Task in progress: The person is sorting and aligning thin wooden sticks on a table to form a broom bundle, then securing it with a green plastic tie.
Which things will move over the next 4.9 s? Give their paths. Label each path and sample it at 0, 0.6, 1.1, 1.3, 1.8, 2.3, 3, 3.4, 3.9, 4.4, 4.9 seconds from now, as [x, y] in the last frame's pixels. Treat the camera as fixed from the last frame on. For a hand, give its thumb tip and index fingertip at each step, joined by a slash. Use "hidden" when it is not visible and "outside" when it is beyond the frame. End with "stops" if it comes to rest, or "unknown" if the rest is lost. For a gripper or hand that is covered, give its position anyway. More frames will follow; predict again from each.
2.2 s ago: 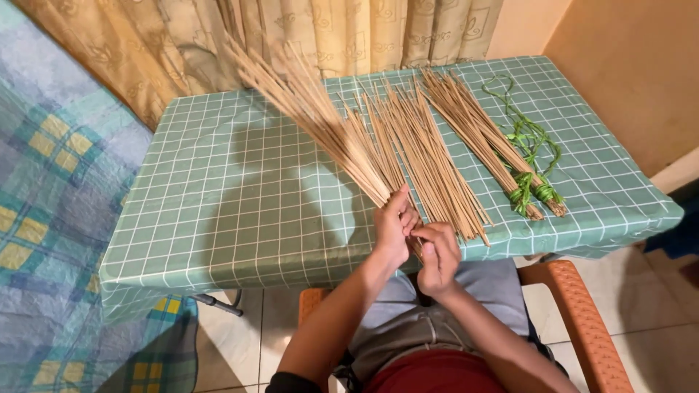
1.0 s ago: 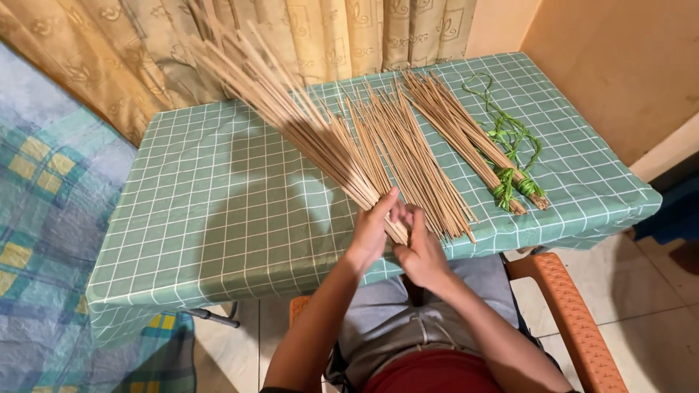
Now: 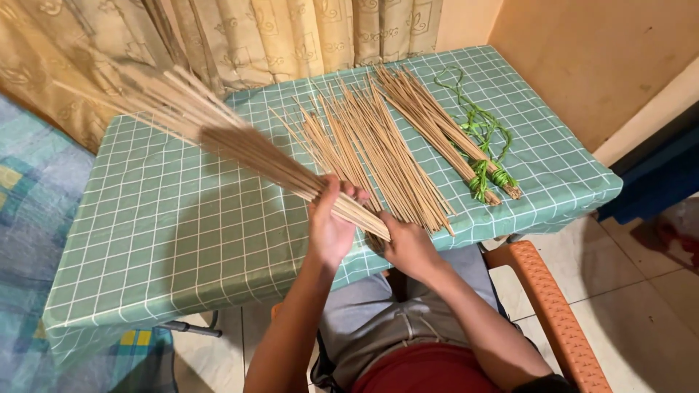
thick bundle of wooden sticks: [262, 158] [247, 174] [260, 166] [266, 175] [271, 192] [257, 194] [262, 195] [255, 202] [273, 180] [249, 208] [245, 199]
green plastic tie: [465, 103] [465, 103] [465, 103] [465, 103] [465, 103] [475, 111] [500, 37] [378, 111] [372, 174] [356, 178] [369, 188]
left hand: [334, 179]/[340, 186] [315, 181]/[322, 214] [340, 182]/[337, 207] [375, 195]/[370, 201] [378, 206]/[375, 213] [351, 201]/[355, 207] [351, 197]/[355, 205] [347, 195]/[355, 182] [363, 205]/[375, 209] [336, 196]/[344, 205] [330, 193]/[337, 200]
right hand: [389, 241]/[378, 221] [380, 247]/[375, 223] [381, 248]/[370, 218] [395, 227]/[385, 199] [391, 235]/[393, 214] [492, 123]/[495, 124] [507, 43]/[507, 43] [411, 114]/[410, 114] [386, 176]/[372, 161] [380, 192]/[370, 174] [393, 183]/[390, 175]

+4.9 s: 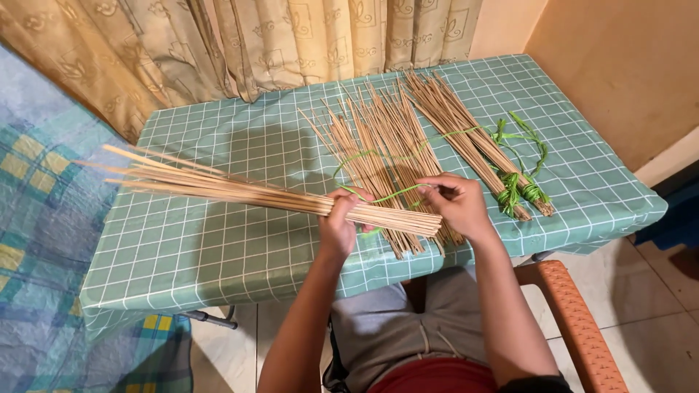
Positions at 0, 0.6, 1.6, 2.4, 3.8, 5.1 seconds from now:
thick bundle of wooden sticks: [273, 198] [261, 189] [283, 202] [303, 205] [238, 206] [277, 199]
green plastic tie: [395, 194] [431, 158] [461, 181] [373, 198] [384, 204] [389, 202]
left hand: [356, 197]/[362, 204] [335, 192]/[343, 177] [341, 195]/[343, 205] [363, 194]/[366, 199] [343, 182]/[340, 190] [368, 198]/[369, 190]
right hand: [420, 191]/[418, 182] [484, 168]/[480, 161] [463, 177]/[501, 154] [385, 221]/[378, 198] [397, 202]/[385, 200] [401, 188]/[399, 188]

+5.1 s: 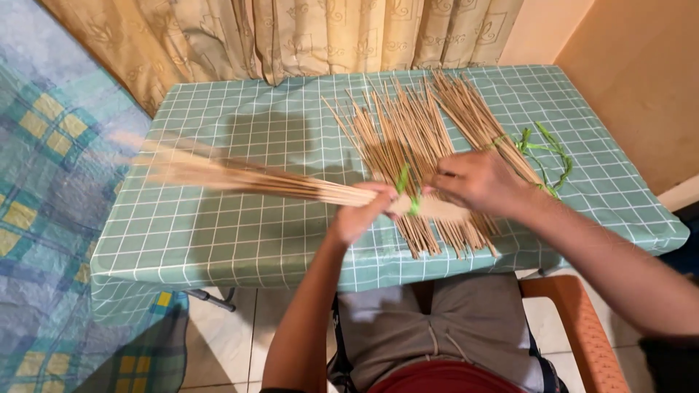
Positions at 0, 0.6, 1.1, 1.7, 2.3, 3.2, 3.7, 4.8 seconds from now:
thick bundle of wooden sticks: [300, 187] [309, 201] [309, 186] [341, 199] [320, 195] [282, 194] [312, 193] [292, 203]
green plastic tie: [414, 202] [423, 201] [419, 210] [429, 226] [394, 192] [405, 197] [412, 200] [425, 214]
left hand: [392, 195]/[394, 187] [405, 197]/[405, 190] [403, 200]/[405, 201] [402, 208]/[412, 210] [362, 183]/[363, 175] [385, 187]/[389, 185] [389, 184]/[393, 184] [416, 209]/[413, 186]
right hand: [431, 189]/[429, 188] [438, 158]/[428, 163] [433, 177]/[430, 181] [454, 188]/[432, 184] [428, 211]/[421, 206] [424, 236]/[434, 246] [423, 232]/[415, 232] [471, 179]/[466, 178]

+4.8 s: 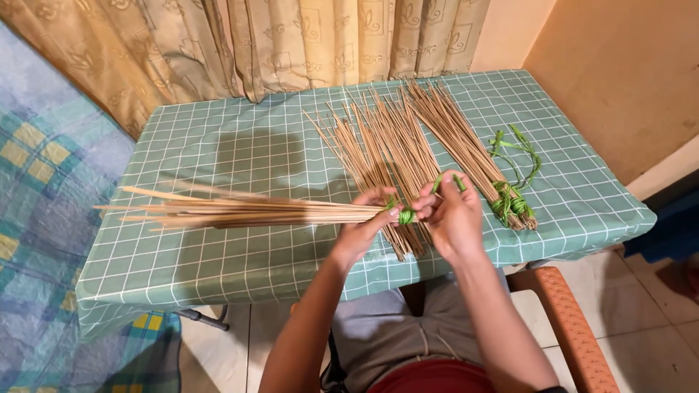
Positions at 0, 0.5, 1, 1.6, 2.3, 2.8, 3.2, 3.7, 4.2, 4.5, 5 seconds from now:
thick bundle of wooden sticks: [278, 213] [279, 209] [278, 201] [280, 185] [278, 189] [261, 212] [270, 195] [260, 210] [268, 171] [287, 154] [413, 135]
green plastic tie: [407, 214] [410, 198] [396, 204] [392, 210] [400, 223] [394, 214] [398, 213] [393, 208] [374, 219] [393, 221] [457, 203]
left hand: [399, 210]/[395, 188] [398, 212]/[397, 202] [393, 212]/[393, 205] [397, 214]/[398, 205] [399, 220]/[402, 209] [404, 218]/[399, 207] [405, 215]/[407, 205] [397, 206]/[395, 194] [360, 178]/[340, 164] [392, 192]/[375, 169] [388, 194]/[377, 172]
right hand: [449, 178]/[443, 177] [420, 194]/[426, 192] [408, 200]/[407, 196] [400, 214]/[398, 201] [406, 204]/[405, 202] [401, 214]/[397, 217] [404, 212]/[402, 217] [403, 208]/[405, 209] [393, 225]/[391, 230] [382, 232]/[385, 207] [445, 205]/[443, 179]

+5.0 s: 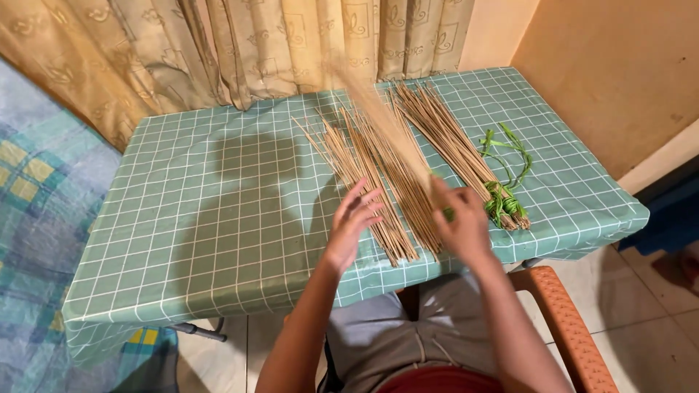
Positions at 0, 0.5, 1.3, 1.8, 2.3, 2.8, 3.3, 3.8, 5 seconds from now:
thick bundle of wooden sticks: [399, 142] [445, 150] [447, 163] stops
green plastic tie: [447, 210] [475, 186] [475, 197] stops
thin bunch of wooden sticks: hidden hidden hidden [413, 176] [298, 200] [311, 207] [332, 165] [326, 165] [309, 168]
left hand: [376, 202]/[365, 179] [354, 200]/[357, 193] [352, 201]/[358, 197] [364, 201]/[370, 200] [339, 188]/[355, 214] [342, 189]/[357, 214] [369, 196]/[381, 199] [340, 192]/[360, 195] [321, 195]/[349, 203]
right hand: [436, 209]/[433, 183] [463, 198]/[461, 176] [435, 201]/[431, 184] [422, 213]/[420, 212] [397, 222]/[390, 209] [448, 194]/[411, 206] [394, 231]/[386, 244] [441, 222]/[447, 211] [412, 230]/[403, 236]

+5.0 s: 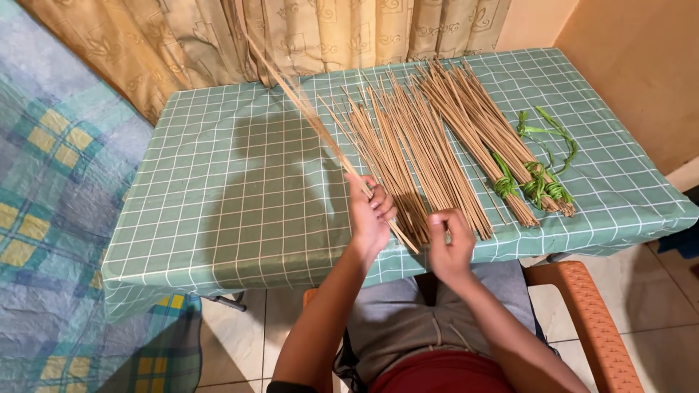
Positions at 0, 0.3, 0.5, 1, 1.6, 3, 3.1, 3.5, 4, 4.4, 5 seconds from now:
thin bunch of wooden sticks: [333, 147] [371, 155] [354, 147] [355, 145] [364, 146] [361, 149] [340, 138] [323, 135] [345, 124] [331, 137] [332, 137]
left hand: [343, 175]/[371, 185] [391, 189]/[411, 205] [367, 180]/[387, 197] [363, 178]/[381, 194] [386, 173]/[392, 190] [377, 189]/[400, 206] [360, 183]/[385, 199] [345, 177]/[367, 192] [367, 177]/[391, 193] [362, 177]/[382, 191] [350, 180]/[374, 194]
right hand: [434, 216]/[425, 222] [434, 204]/[415, 208] [422, 203]/[418, 201] [452, 207]/[453, 189] [401, 228]/[395, 226] [425, 208]/[412, 205] [424, 212]/[422, 203] [439, 224]/[439, 201] [440, 214]/[438, 193] [402, 235]/[408, 222] [430, 213]/[435, 201]

